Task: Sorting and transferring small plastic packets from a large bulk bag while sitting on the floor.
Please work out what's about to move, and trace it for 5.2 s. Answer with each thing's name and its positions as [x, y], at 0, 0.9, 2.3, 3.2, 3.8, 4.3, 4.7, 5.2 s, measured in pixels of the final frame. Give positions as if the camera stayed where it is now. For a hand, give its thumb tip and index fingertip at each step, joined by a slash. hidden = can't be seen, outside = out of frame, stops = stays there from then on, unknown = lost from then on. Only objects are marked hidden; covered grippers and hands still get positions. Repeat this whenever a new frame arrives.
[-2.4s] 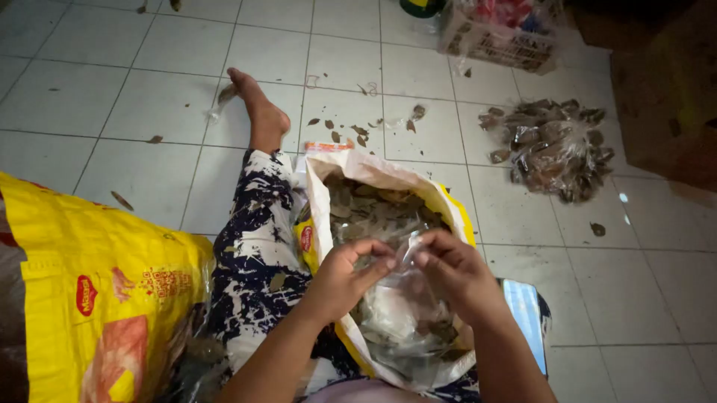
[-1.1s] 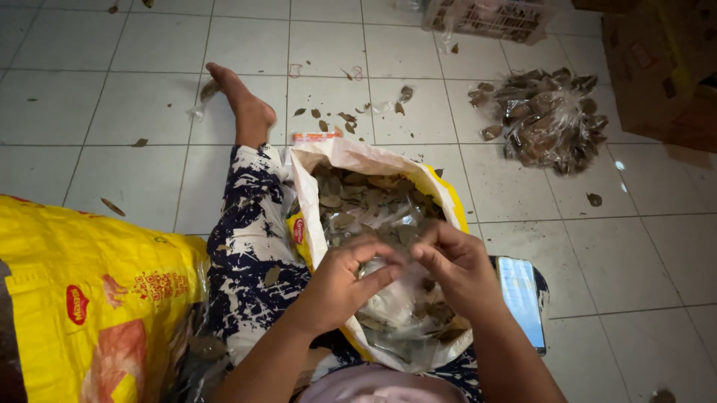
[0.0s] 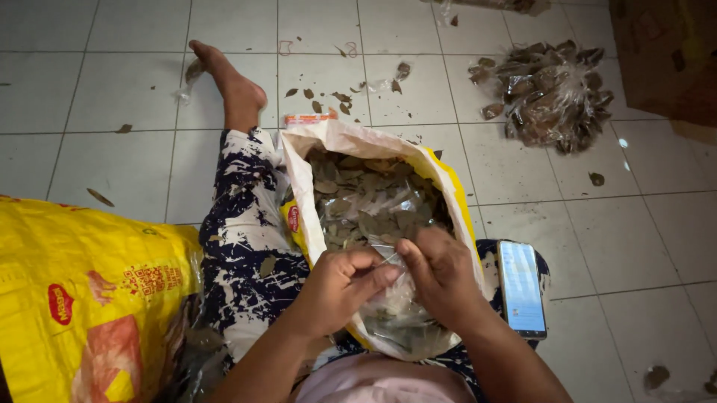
small clear plastic bag: [392, 274] hidden [359, 210] [372, 239] [377, 267] [364, 276] [350, 258] [367, 255]
left hand: [395, 273]/[385, 292] [401, 364]/[421, 354] [372, 214]/[363, 198] [393, 257]/[400, 236] [389, 286]/[388, 277] [371, 288]/[370, 279] [362, 258]/[362, 250] [383, 272]/[384, 260]
right hand: [403, 245]/[424, 268] [469, 384]/[474, 383] [374, 224]/[381, 231] [394, 230]/[394, 225] [398, 250]/[402, 218] [325, 187]/[319, 167] [344, 169]/[350, 173] [392, 238]/[390, 233]

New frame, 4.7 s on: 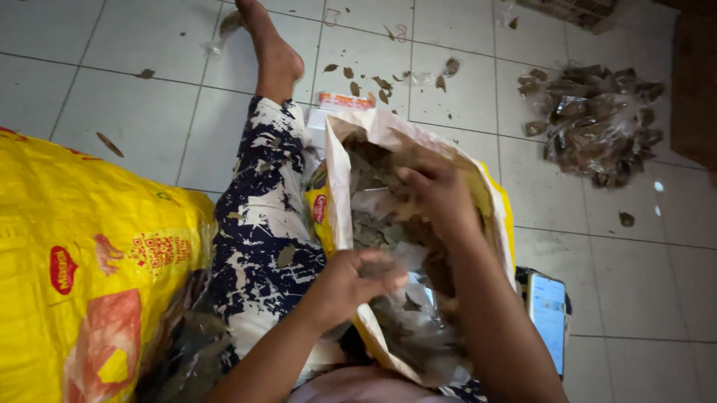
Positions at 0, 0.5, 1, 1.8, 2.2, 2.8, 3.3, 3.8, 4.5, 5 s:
small clear plastic bag: [392, 275] [416, 278] [419, 282] [381, 274] [406, 264] [428, 270] [476, 259] [486, 289] [374, 249] [443, 279]
left hand: [409, 280]/[404, 268] [426, 298]/[426, 282] [430, 309]/[431, 295] [399, 293]/[397, 275] [418, 290]/[417, 271] [441, 300]/[444, 276] [426, 275]/[444, 265] [445, 303]/[440, 309] [431, 227]/[439, 272] [430, 292]/[423, 310]
right hand: [397, 173]/[401, 178] [459, 272]/[457, 265] [452, 294]/[442, 271] [378, 180]/[380, 174] [523, 224]/[514, 230] [461, 264]/[463, 257] [584, 270]/[574, 262] [559, 341]/[542, 318] [409, 296]/[408, 304] [459, 267]/[450, 262]

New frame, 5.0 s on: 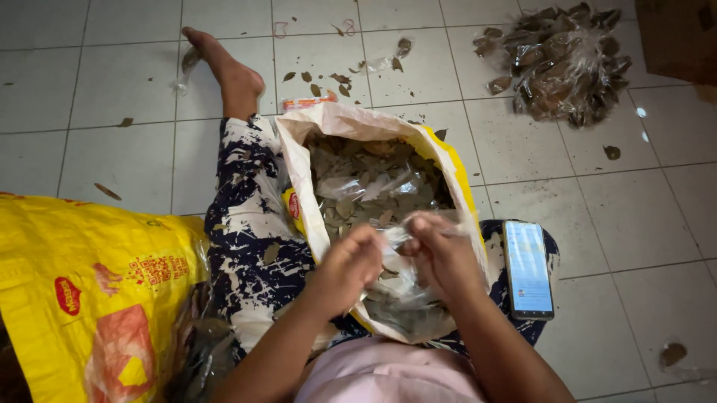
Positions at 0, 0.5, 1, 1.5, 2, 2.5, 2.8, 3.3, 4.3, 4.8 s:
small clear plastic bag: [394, 237] [379, 258] [370, 262] [347, 226] hidden hidden hidden hidden hidden hidden
small clear plastic bag: hidden hidden hidden hidden [341, 171] [365, 208] [391, 235] [390, 241] [387, 277] [367, 288]
left hand: [377, 249]/[375, 267] [371, 273]/[374, 270] [367, 266]/[376, 251] [339, 241]/[352, 255] [187, 284]/[175, 306] [356, 214]/[366, 212] [382, 236]/[390, 232] [379, 256]/[386, 245] [379, 287]/[379, 281] [378, 333]/[398, 329]
right hand: [411, 225]/[405, 223] [391, 262]/[385, 259] [385, 263]/[376, 257] [368, 180]/[372, 185] [357, 181]/[356, 178] [384, 263]/[378, 252] [430, 235]/[400, 240] [432, 204]/[390, 236] [398, 271]/[397, 262] [388, 334]/[389, 322]

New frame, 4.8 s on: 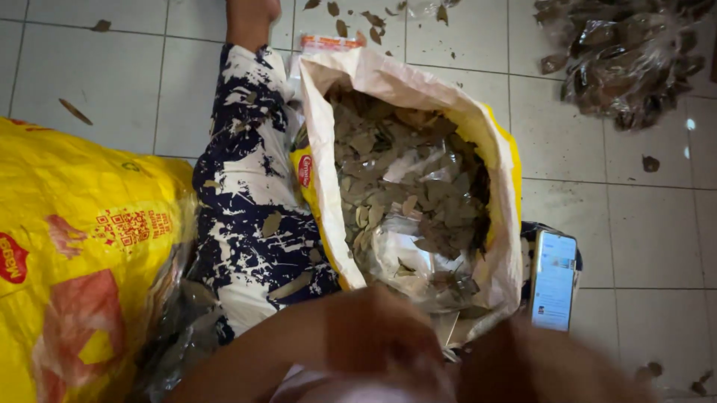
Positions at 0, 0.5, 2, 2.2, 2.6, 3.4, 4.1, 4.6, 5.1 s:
small clear plastic bag: [408, 315] [379, 311] [414, 240] [405, 248] [382, 257] [395, 187] [423, 223] [414, 263] [429, 287]
left hand: [408, 365]/[436, 367] [388, 316]/[392, 307] [423, 267]/[425, 250] [419, 269]/[419, 254] [399, 281]/[398, 263] [412, 211]/[393, 220] [439, 246]/[432, 228] [429, 282]/[431, 262] [435, 318]/[439, 308]
right hand: [426, 375]/[423, 353] [348, 121]/[328, 103] [449, 244]/[457, 227] [438, 234]/[445, 222] [363, 146]/[354, 126] [441, 200]/[443, 189] [462, 231]/[474, 217] [461, 270]/[444, 249] [466, 294]/[462, 286]

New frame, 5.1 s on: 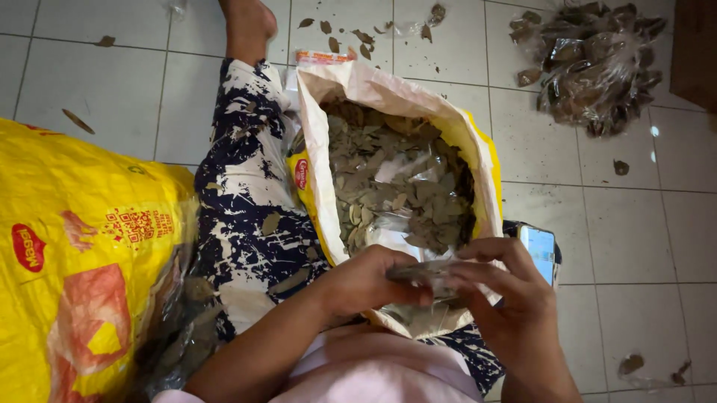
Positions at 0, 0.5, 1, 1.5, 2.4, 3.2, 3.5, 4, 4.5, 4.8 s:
small clear plastic bag: [421, 274] [412, 299] [375, 272] [352, 176] [410, 231] [457, 222] [456, 206] [323, 201] [448, 190] [403, 198]
left hand: [428, 303]/[430, 295] [414, 318]/[398, 308] [388, 289]/[385, 286] [375, 192]/[358, 165] [424, 259]/[429, 239] [465, 259]/[463, 201] [446, 213]/[433, 255] [377, 158]/[418, 184] [416, 213]/[414, 238] [395, 183]/[405, 174]
right hand: [454, 277]/[450, 269] [430, 294]/[443, 287] [337, 123]/[340, 116] [399, 173]/[391, 176] [442, 239]/[439, 221] [502, 234]/[495, 207] [537, 234]/[539, 218] [400, 222]/[398, 228] [477, 173]/[476, 187] [375, 250]/[366, 247]

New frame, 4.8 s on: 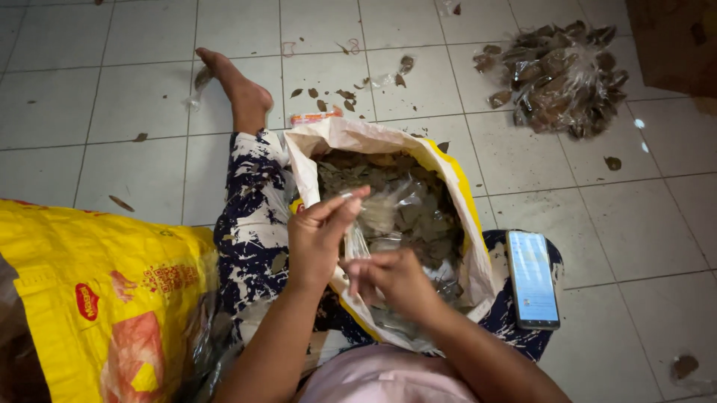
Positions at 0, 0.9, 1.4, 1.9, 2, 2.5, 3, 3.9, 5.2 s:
small clear plastic bag: [370, 218] [386, 230] [380, 213] hidden hidden hidden hidden hidden hidden
small clear plastic bag: hidden hidden hidden [385, 267] [379, 257] [401, 258] [397, 261] [368, 234] [386, 261]
left hand: [356, 206]/[365, 198] [379, 232]/[387, 224] [352, 246]/[359, 252] [150, 281]/[145, 285] [199, 270]/[197, 254] [397, 244]/[398, 237] [382, 231]/[385, 228] [306, 196]/[315, 195] [385, 221]/[397, 225]
right hand: [357, 267]/[350, 266] [399, 215]/[401, 215] [436, 167]/[433, 164] [388, 248]/[388, 249] [403, 245]/[404, 249] [414, 255]/[419, 248] [419, 250]/[423, 245] [437, 264]/[431, 258] [392, 318]/[394, 318]

